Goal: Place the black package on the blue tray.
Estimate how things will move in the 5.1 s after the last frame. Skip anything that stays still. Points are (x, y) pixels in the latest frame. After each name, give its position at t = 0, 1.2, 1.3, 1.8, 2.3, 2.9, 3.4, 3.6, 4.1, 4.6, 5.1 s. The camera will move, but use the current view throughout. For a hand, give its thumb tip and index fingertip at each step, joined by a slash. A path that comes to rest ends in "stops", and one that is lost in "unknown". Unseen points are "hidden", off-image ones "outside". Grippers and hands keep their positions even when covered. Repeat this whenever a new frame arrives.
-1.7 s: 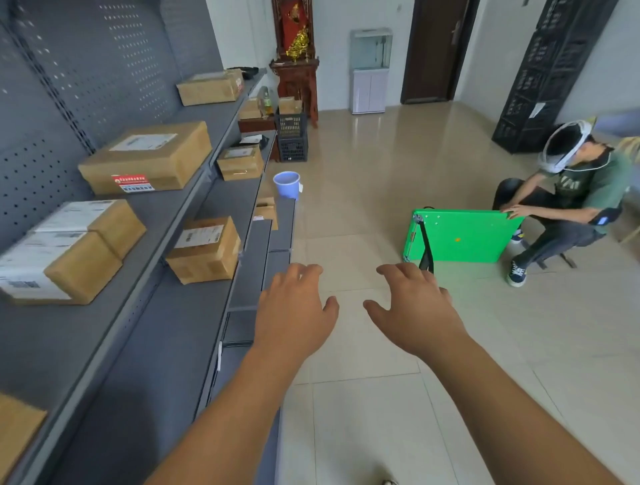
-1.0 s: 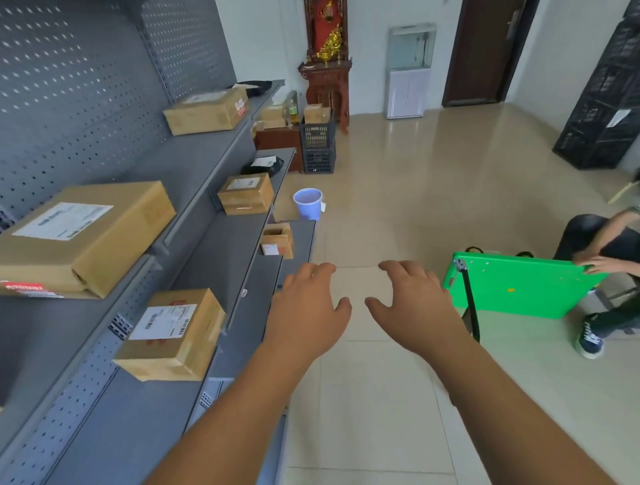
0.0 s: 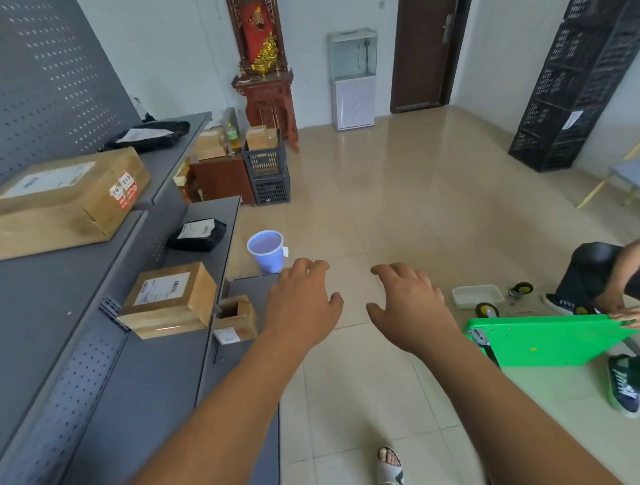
black plastic package with white label: (148, 136) (148, 136) (148, 136) (148, 136) (148, 136) (148, 136) (153, 135) (152, 135) (150, 123) (147, 118) (156, 140)
left hand: (337, 289)/(325, 263) (296, 135)/(290, 127) (292, 131)/(286, 123) (261, 109)/(251, 104) (198, 105)/(184, 100) (153, 116)/(140, 124) (147, 131)/(153, 135) (148, 132)/(153, 133) (144, 117)/(143, 115) (151, 109)/(146, 109) (169, 129)/(163, 132)
right hand: (370, 301)/(375, 266) (313, 137)/(315, 125) (308, 130)/(309, 120) (274, 102)/(268, 95) (212, 99)/(202, 93) (169, 106)/(161, 108) (159, 117)/(162, 127) (157, 119)/(161, 128) (157, 110)/(154, 111) (152, 100)/(144, 99) (156, 111)/(146, 110)

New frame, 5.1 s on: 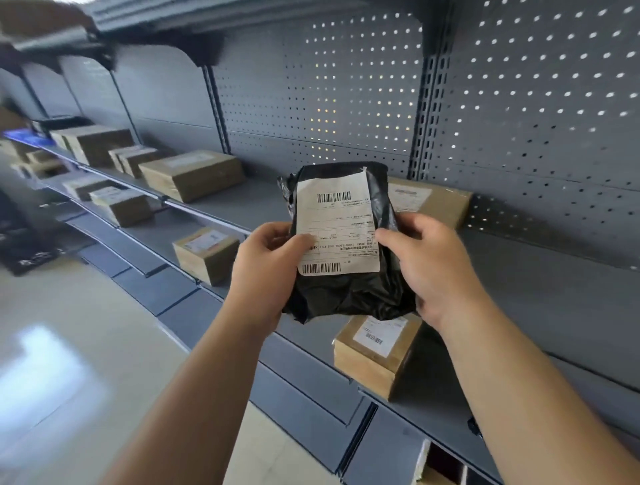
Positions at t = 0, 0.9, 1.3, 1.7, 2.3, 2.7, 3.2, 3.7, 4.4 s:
black plastic package with white label: (342, 240) (97, 250) (42, 245) outside outside outside outside outside outside
left hand: (311, 237)/(306, 232) (61, 254)/(58, 254) (11, 242)/(7, 244) outside outside outside outside outside outside
right hand: (379, 227)/(375, 215) (118, 232)/(114, 227) (62, 226)/(59, 223) outside outside outside outside outside outside

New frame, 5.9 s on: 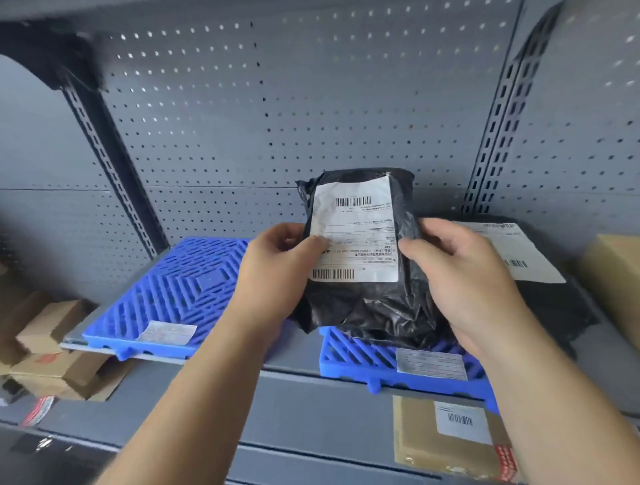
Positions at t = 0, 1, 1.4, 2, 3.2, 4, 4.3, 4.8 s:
black plastic package with white label: (362, 250) (382, 257) (380, 257) (380, 257) hidden hidden hidden hidden
left hand: (323, 239)/(323, 239) (326, 220)/(323, 211) (342, 218)/(340, 202) outside unknown
right hand: (401, 240)/(387, 230) (431, 219)/(439, 203) (458, 245)/(466, 225) outside unknown

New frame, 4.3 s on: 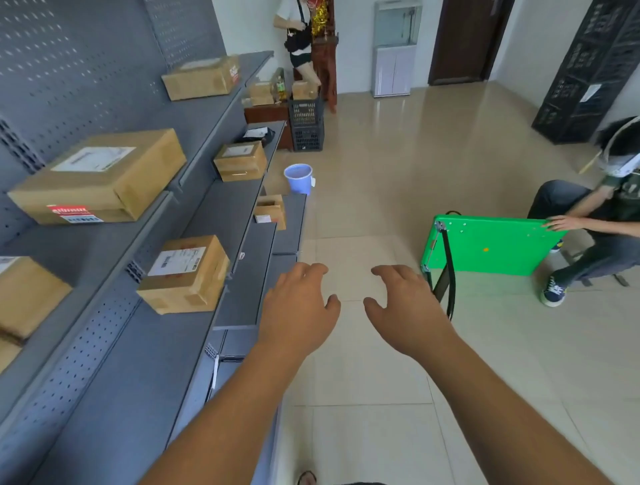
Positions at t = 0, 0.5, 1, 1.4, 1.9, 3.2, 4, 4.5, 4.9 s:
left hand: (333, 291)/(325, 265) (321, 174)/(318, 162) (339, 131)/(336, 123) (329, 107)/(324, 102) (318, 88)/(317, 84) (282, 88)/(277, 89) (266, 114)/(259, 119) (257, 130)/(253, 136) (257, 133)/(258, 137)
right hand: (369, 299)/(373, 269) (345, 177)/(352, 166) (360, 129)/(364, 121) (347, 104)/(349, 98) (334, 84)/(336, 80) (287, 83)/(285, 83) (268, 107)/(264, 110) (261, 123)/(262, 128) (260, 130)/(260, 132)

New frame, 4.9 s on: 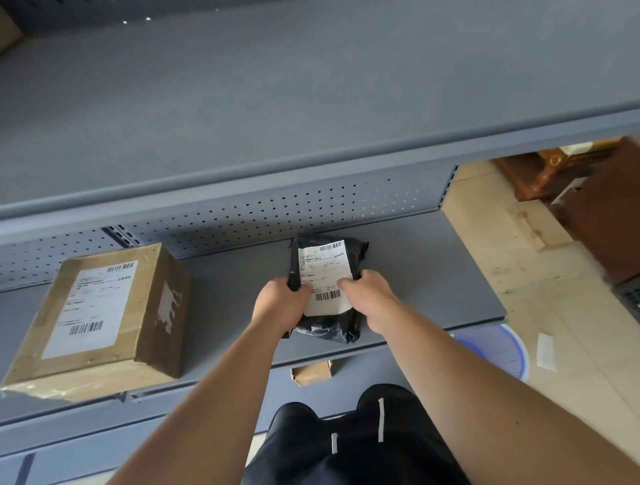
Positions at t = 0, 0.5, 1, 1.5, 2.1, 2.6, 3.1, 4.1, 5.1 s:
black plastic package with white label: (326, 285) (322, 298) (314, 312) (213, 402) outside hidden hidden hidden hidden
left hand: (307, 285)/(305, 293) (294, 295)/(290, 295) (279, 314)/(265, 317) (143, 456)/(135, 463) unknown
right hand: (342, 282)/(344, 284) (341, 287)/(339, 289) (342, 296)/(340, 297) (231, 376)/(233, 375) outside unknown

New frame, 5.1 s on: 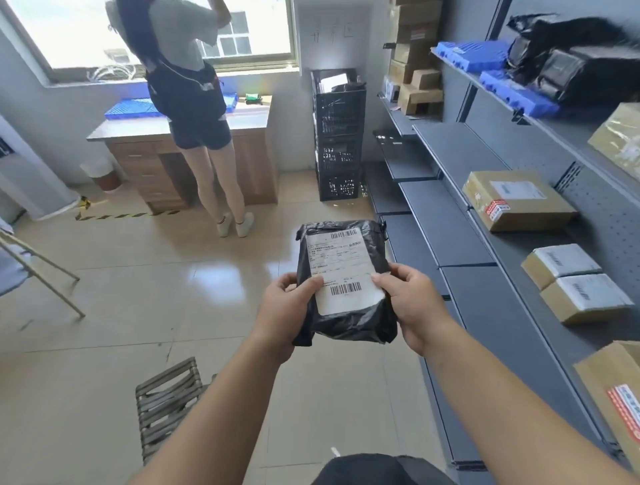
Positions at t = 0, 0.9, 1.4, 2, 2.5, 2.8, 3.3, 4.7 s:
black plastic package with white label: (343, 280) (359, 131) (374, 89) (440, 39) outside outside outside outside
left hand: (321, 280)/(315, 280) (348, 121)/(344, 128) (362, 78)/(359, 86) (428, 31)/(429, 34) outside/(488, 3) outside outside/(580, 0) outside
right hand: (373, 277)/(370, 270) (377, 122)/(380, 117) (388, 82)/(389, 81) (456, 32)/(457, 30) outside outside outside (603, 7)/(632, 9)

